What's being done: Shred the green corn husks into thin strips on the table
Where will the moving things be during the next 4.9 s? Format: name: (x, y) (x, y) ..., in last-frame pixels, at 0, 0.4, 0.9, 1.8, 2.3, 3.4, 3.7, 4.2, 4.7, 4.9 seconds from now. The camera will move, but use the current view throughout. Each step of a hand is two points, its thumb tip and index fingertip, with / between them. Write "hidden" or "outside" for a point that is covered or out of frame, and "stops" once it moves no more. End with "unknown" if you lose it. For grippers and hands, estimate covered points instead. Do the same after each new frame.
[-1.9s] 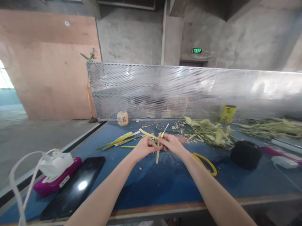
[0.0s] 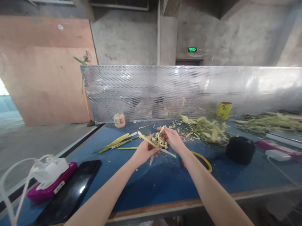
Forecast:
pale green interlaced husk strips: (156, 145) (150, 141) (150, 140) (152, 137) (153, 138) (155, 136) (154, 138) stops
left hand: (161, 149)/(156, 133) (153, 140)/(146, 129) (151, 136)/(141, 128) (150, 137)/(139, 125) (150, 137)/(137, 126) (152, 139)/(141, 129) (154, 143)/(147, 131) (158, 148)/(158, 142) (149, 134)/(146, 131) (149, 135)/(143, 128)
right hand: (164, 127)/(157, 132) (155, 144)/(159, 150) (156, 145)/(159, 150) (152, 138)/(150, 138) (152, 138)/(152, 141) (153, 139)/(155, 136) (153, 140)/(154, 139) (153, 139)/(154, 139) (155, 133)/(155, 137) (150, 140)/(153, 140)

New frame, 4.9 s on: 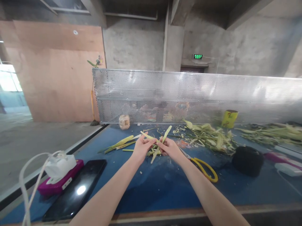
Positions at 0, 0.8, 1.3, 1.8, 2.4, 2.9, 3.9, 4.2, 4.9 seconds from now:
left hand: (156, 139)/(149, 131) (160, 143)/(148, 131) (160, 144)/(149, 131) (163, 146)/(155, 131) (158, 139)/(154, 137) (155, 139)/(151, 139) (157, 143)/(146, 128) (157, 143)/(147, 127) (157, 143)/(148, 134)
right hand: (156, 143)/(159, 143) (159, 140)/(155, 143) (160, 140)/(157, 143) (164, 138)/(162, 145) (165, 135)/(160, 140) (159, 147)/(155, 146) stops

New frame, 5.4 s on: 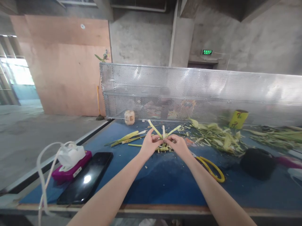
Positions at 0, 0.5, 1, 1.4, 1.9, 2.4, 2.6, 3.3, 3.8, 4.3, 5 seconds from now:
left hand: (165, 141)/(156, 127) (167, 140)/(159, 127) (166, 141)/(160, 133) (167, 145)/(161, 131) (165, 137)/(161, 131) (169, 146)/(169, 134) (170, 147)/(169, 135) (167, 146)/(164, 134) (165, 141)/(160, 131) (164, 139)/(158, 131) (164, 145)/(159, 126)
right hand: (165, 139)/(167, 143) (167, 137)/(166, 142) (166, 141)/(165, 141) (167, 141)/(161, 140) (167, 140)/(162, 141) (168, 138)/(164, 131) (167, 140)/(164, 130) (172, 141)/(162, 142) (165, 142)/(160, 134) (165, 142)/(160, 136) (169, 138)/(165, 133)

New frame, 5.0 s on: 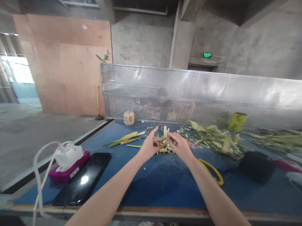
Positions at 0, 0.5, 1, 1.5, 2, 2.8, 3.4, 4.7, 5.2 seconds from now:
left hand: (164, 147)/(158, 128) (163, 144)/(158, 126) (159, 143)/(158, 125) (163, 142)/(159, 125) (163, 142)/(160, 124) (162, 139)/(154, 126) (162, 139)/(154, 127) (162, 136)/(156, 129) (167, 144)/(164, 130)
right hand: (168, 139)/(164, 135) (168, 139)/(165, 135) (167, 139)/(166, 136) (168, 139)/(167, 137) (167, 141)/(168, 129) (168, 136)/(168, 133) (166, 144)/(165, 135) (167, 136)/(165, 138) (165, 141)/(163, 137)

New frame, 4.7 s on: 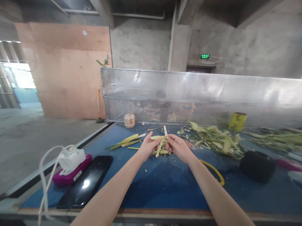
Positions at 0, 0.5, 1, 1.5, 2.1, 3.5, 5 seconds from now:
pale green interlaced husk strips: (164, 139) (162, 141) (164, 143) (165, 141) (165, 147) (170, 147) (169, 150)
left hand: (162, 138)/(156, 131) (167, 146)/(164, 132) (169, 147)/(165, 132) (166, 143)/(161, 131) (171, 151)/(171, 142) (168, 148)/(155, 132) (161, 140)/(149, 128)
right hand: (167, 138)/(165, 140) (165, 143)/(164, 139) (167, 143)/(166, 136) (170, 143)/(168, 136) (174, 140)/(174, 146) (168, 147)/(166, 148) (168, 146)/(169, 150)

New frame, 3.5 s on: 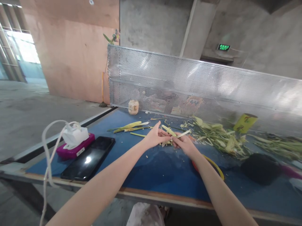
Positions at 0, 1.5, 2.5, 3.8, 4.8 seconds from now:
left hand: (172, 138)/(160, 121) (166, 129)/(154, 116) (176, 141)/(171, 127) (174, 141)/(166, 121) (174, 141)/(163, 121)
right hand: (171, 137)/(169, 138) (172, 136)/(172, 140) (178, 133)/(173, 135) (172, 141)/(169, 135) (172, 136)/(172, 136)

